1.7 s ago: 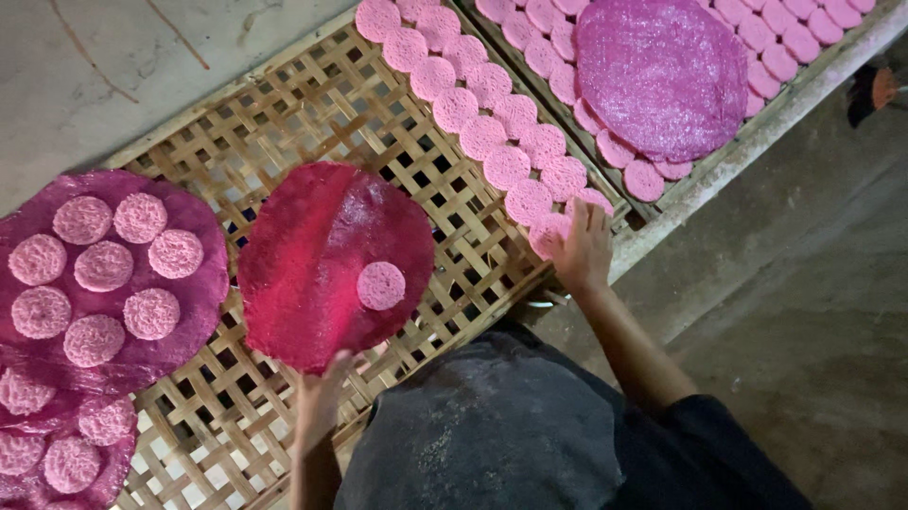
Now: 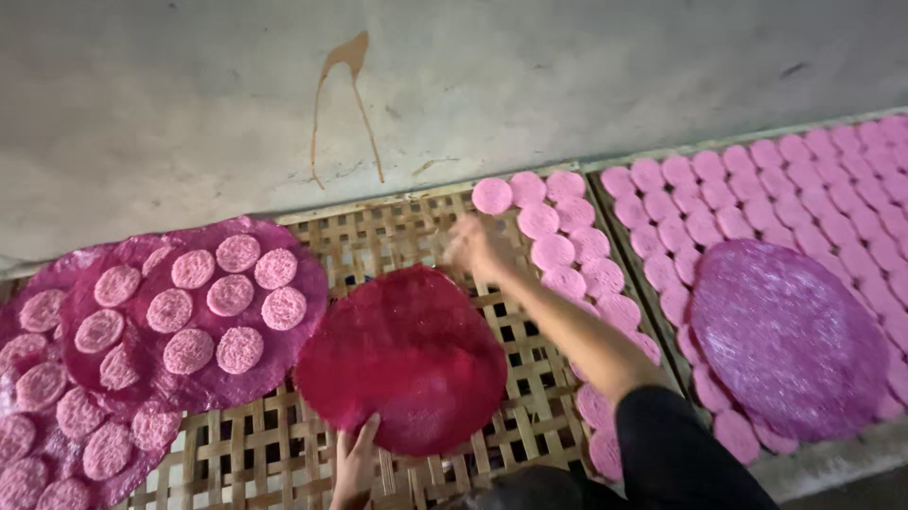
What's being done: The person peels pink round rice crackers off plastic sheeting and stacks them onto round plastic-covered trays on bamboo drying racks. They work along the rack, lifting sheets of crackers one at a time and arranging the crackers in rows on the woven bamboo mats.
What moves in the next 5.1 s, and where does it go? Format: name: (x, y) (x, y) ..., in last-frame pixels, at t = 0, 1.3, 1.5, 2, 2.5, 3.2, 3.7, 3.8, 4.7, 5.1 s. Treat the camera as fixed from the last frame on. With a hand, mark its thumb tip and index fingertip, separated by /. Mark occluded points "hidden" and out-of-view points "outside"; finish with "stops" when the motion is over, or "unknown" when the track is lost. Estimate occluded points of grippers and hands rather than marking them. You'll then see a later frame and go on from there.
round magenta plastic sheet: (400, 361) (731, 323) (751, 337) stops
round magenta plastic sheet: (206, 309) (206, 309) (204, 300) (312, 354) (369, 411) stops
pink round rice cracker: (193, 269) (193, 269) (193, 269) (283, 315) (353, 352) (491, 229) stops
pink round rice cracker: (237, 254) (237, 254) (237, 254) (330, 307) (388, 349) (391, 351) (407, 338) (432, 327) (507, 257) (507, 257)
pink round rice cracker: (275, 268) (275, 268) (275, 268) (360, 329) (424, 382) (424, 382) (424, 382) (424, 382) (450, 369) (505, 293)
pink round rice cracker: (230, 295) (230, 295) (230, 295) (308, 353) (359, 400) stops
pink round rice cracker: (169, 310) (169, 310) (169, 310) (237, 361) (267, 378) (304, 399) stops
pink round rice cracker: (189, 351) (189, 351) (189, 351) (244, 407) (309, 451) stops
left hand: (371, 415)/(366, 403) (304, 372)/(275, 350) (268, 368)/(262, 351) (375, 383)/(383, 369) (340, 348)/(320, 338) (387, 354)/(366, 332) (414, 331)/(403, 321) (431, 325)/(420, 305) (454, 381)/(448, 364) (379, 407)/(367, 366)
right hand: (445, 241)/(449, 225) (781, 340)/(800, 340) (637, 327)/(654, 319) (475, 343)/(477, 332) (402, 367)/(402, 359) (486, 213)/(491, 206) (440, 273)/(448, 259) (428, 307)/(428, 296) (460, 349)/(465, 358) (508, 289)/(512, 282)

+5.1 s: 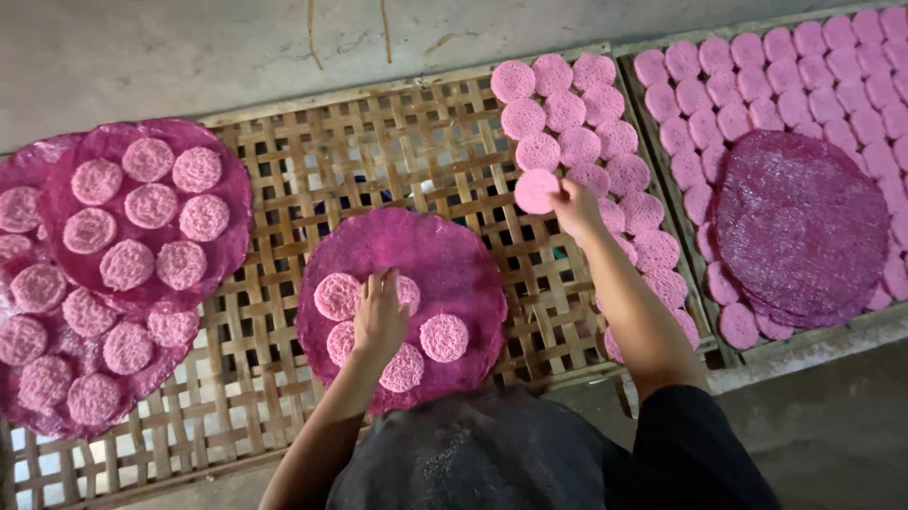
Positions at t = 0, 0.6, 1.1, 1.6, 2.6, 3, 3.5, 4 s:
pink round rice cracker: (400, 296) (468, 292) (561, 224) stops
pink round rice cracker: (338, 296) (338, 296) (340, 296) (458, 272) (573, 264) stops
pink round rice cracker: (444, 337) (444, 337) (444, 337) (444, 337) (493, 348) (573, 309) (580, 306) (580, 306)
pink round rice cracker: (400, 367) (400, 367) (400, 367) (400, 367) (400, 367) (409, 364) (490, 372) (592, 350)
left hand: (410, 304)/(396, 266) (458, 295)/(448, 282) (340, 306)/(305, 295) (457, 303)/(439, 272) (472, 347)/(467, 330) (404, 367)/(397, 336) (469, 385)/(467, 374) (342, 338)/(306, 300)
right hand: (541, 186)/(544, 180) (477, 279)/(466, 274) (571, 221)/(579, 197) (462, 281)/(454, 271) (507, 354)/(503, 338) (583, 301)/(592, 289) (496, 360)/(486, 360) (596, 347)/(610, 325)

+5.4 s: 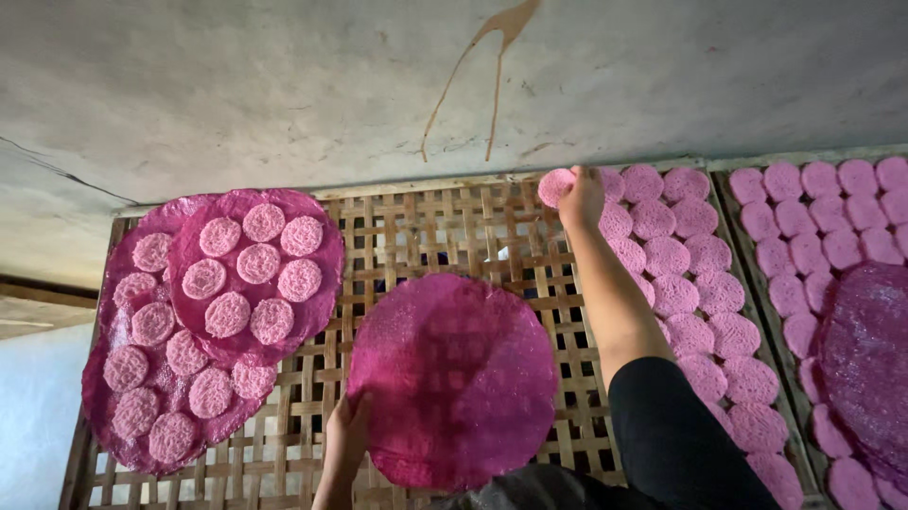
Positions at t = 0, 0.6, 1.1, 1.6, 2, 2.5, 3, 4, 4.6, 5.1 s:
round magenta plastic sheet: (451, 380) (599, 337) outside outside (854, 411) stops
round magenta plastic sheet: (255, 273) (255, 273) (255, 273) (254, 266) (300, 290) (396, 356) stops
pink round rice cracker: (218, 237) (218, 237) (218, 237) (218, 237) (258, 270) (383, 298) (533, 245) (570, 223) stops
pink round rice cracker: (263, 222) (263, 222) (263, 222) (263, 222) (296, 248) (420, 297) (422, 299) (551, 271) (583, 257) (583, 257)
pink round rice cracker: (301, 237) (301, 237) (301, 237) (301, 237) (339, 254) (443, 343) (443, 343) (450, 342) (490, 354) (584, 298)
pink round rice cracker: (258, 264) (258, 264) (258, 264) (258, 264) (295, 286) (390, 349) stops
pink round rice cracker: (298, 279) (298, 279) (298, 279) (298, 279) (348, 287) (444, 396) stops
pink round rice cracker: (227, 315) (227, 315) (227, 315) (227, 315) (295, 344) (349, 396) stops
pink round rice cracker: (203, 278) (203, 278) (203, 278) (203, 278) (258, 316) (343, 338) stops
left hand: (368, 391)/(372, 385) (499, 360)/(502, 333) (392, 356)/(387, 330) (312, 325)/(303, 311) (369, 327)/(374, 324) (371, 300)/(352, 293) (439, 302)/(419, 275) (464, 341)/(452, 305) (499, 356)/(490, 344) (393, 343)/(372, 321)
right hand: (568, 174)/(574, 144) (657, 316)/(652, 314) outside (739, 362)/(771, 348) (609, 325)/(622, 307) (511, 340)/(511, 324) (522, 240)/(522, 238) (551, 269)/(551, 262) (504, 335)/(488, 333) (586, 288)/(593, 265)

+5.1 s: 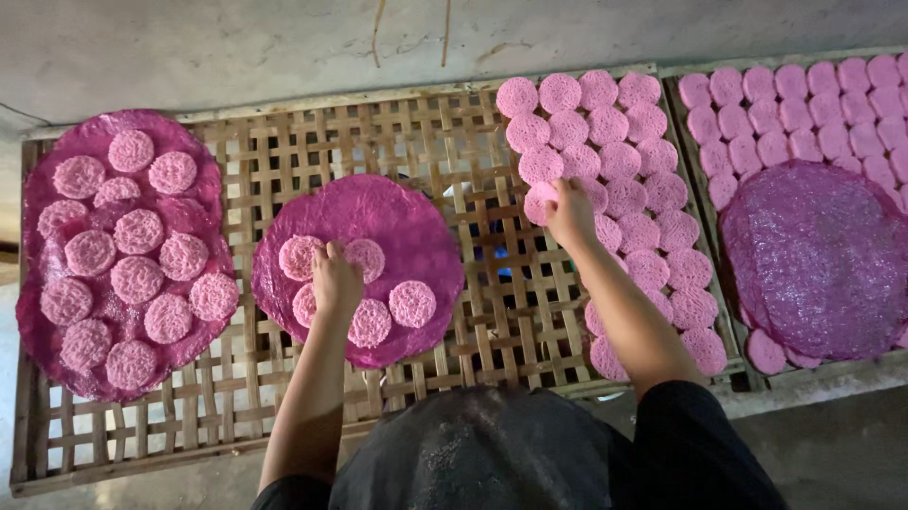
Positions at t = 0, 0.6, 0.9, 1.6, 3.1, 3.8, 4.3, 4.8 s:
round magenta plastic sheet: (357, 271) (357, 271) (357, 271) (357, 271) (357, 271) (357, 271) (382, 264) (374, 270)
pink round rice cracker: (362, 261) (503, 260) (555, 239) (561, 241) (561, 241) (561, 241) (561, 241) hidden
pink round rice cracker: (411, 303) (420, 304) (418, 306) (548, 281) (564, 279) (564, 279) (564, 279) hidden
pink round rice cracker: (367, 322) (367, 322) (367, 322) (376, 321) (574, 318) stops
pink round rice cracker: (311, 306) (311, 306) (311, 306) (311, 306) (479, 359) (578, 367) (569, 356) (569, 356)
pink round rice cracker: (301, 258) (301, 258) (301, 258) (301, 258) (301, 258) (301, 258) (324, 263) (448, 135)
left hand: (359, 259)/(335, 238) (444, 307)/(428, 275) (419, 313)/(401, 284) (381, 326)/(370, 292) (457, 365)/(455, 339) (304, 288)/(273, 271) (300, 267)/(296, 264) (291, 288)/(293, 278)
right hand: (545, 194)/(552, 171) (512, 250)/(508, 243) (564, 229)/(567, 210) (549, 280)/(557, 263) (509, 349)/(492, 346) (583, 349)/(590, 330) (335, 279)/(332, 256) (440, 127)/(442, 117)

